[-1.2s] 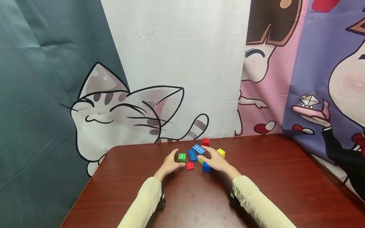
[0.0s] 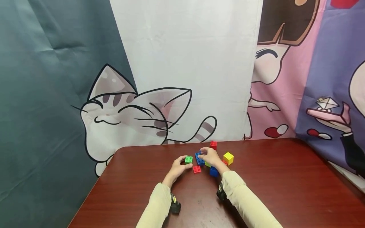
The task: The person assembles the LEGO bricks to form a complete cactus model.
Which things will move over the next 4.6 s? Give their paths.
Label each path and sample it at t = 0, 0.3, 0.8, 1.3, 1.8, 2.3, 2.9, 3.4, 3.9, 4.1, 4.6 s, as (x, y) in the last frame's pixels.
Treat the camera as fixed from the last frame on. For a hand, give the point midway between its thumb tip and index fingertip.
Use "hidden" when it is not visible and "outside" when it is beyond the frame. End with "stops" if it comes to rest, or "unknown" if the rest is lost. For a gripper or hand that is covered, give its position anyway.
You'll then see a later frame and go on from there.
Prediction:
light blue long LEGO brick: (203, 153) (203, 153) (203, 153) (203, 153) (204, 152) (205, 151) (204, 151) (204, 151) (203, 149) (203, 146) (208, 143)
right hand: (199, 154) (198, 156) (196, 157) (196, 157) (201, 151) (206, 149) (206, 150) (205, 152) (204, 150) (204, 147) (207, 143)

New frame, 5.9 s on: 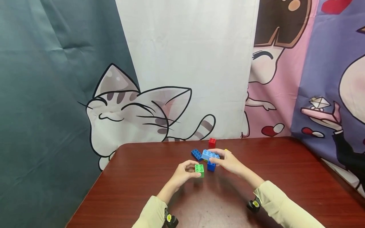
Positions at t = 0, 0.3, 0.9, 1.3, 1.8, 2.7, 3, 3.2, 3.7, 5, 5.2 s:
green square LEGO brick: (200, 170) (201, 175) (203, 178) (204, 180) stops
light blue long LEGO brick: (210, 156) (211, 167) (209, 169) (208, 171) stops
left hand: (200, 171) (202, 175) (203, 175) (203, 177) stops
right hand: (208, 156) (208, 168) (206, 169) (204, 171) (204, 173) stops

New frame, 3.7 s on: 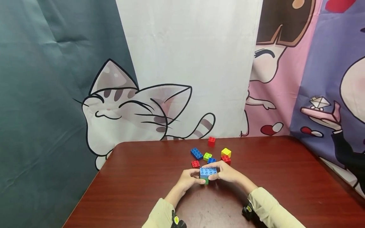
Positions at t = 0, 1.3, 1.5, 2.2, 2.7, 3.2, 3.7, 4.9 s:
right hand: (205, 174) (205, 174) (206, 174) (205, 174) (205, 173) (209, 165) (213, 152) (207, 152)

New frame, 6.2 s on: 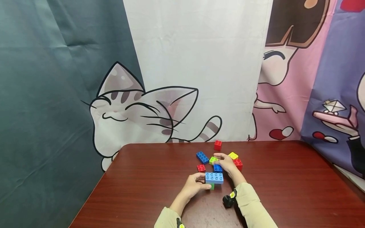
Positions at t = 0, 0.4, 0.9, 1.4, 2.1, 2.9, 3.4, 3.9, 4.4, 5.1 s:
lime green square LEGO brick: (213, 161) (213, 161) (214, 161) (215, 160) (217, 157) (215, 151) (211, 153) (211, 159) (209, 165) (209, 171)
right hand: (214, 160) (213, 161) (214, 161) (215, 160) (217, 157) (215, 151) (211, 154) (210, 158) (207, 165) (207, 170)

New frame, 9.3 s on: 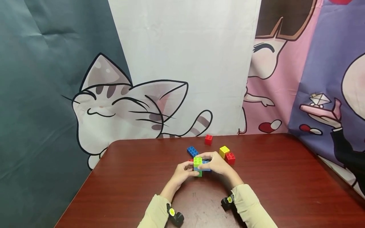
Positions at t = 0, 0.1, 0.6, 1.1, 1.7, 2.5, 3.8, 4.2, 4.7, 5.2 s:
dark blue long LEGO brick: (193, 151) (193, 151) (193, 151) (193, 151) (193, 151) (193, 151) (193, 151) (192, 150) (188, 148) (184, 145)
left hand: (198, 169) (198, 169) (198, 170) (191, 168) (187, 164) (188, 150) (193, 152) (191, 150) (187, 148) (184, 144)

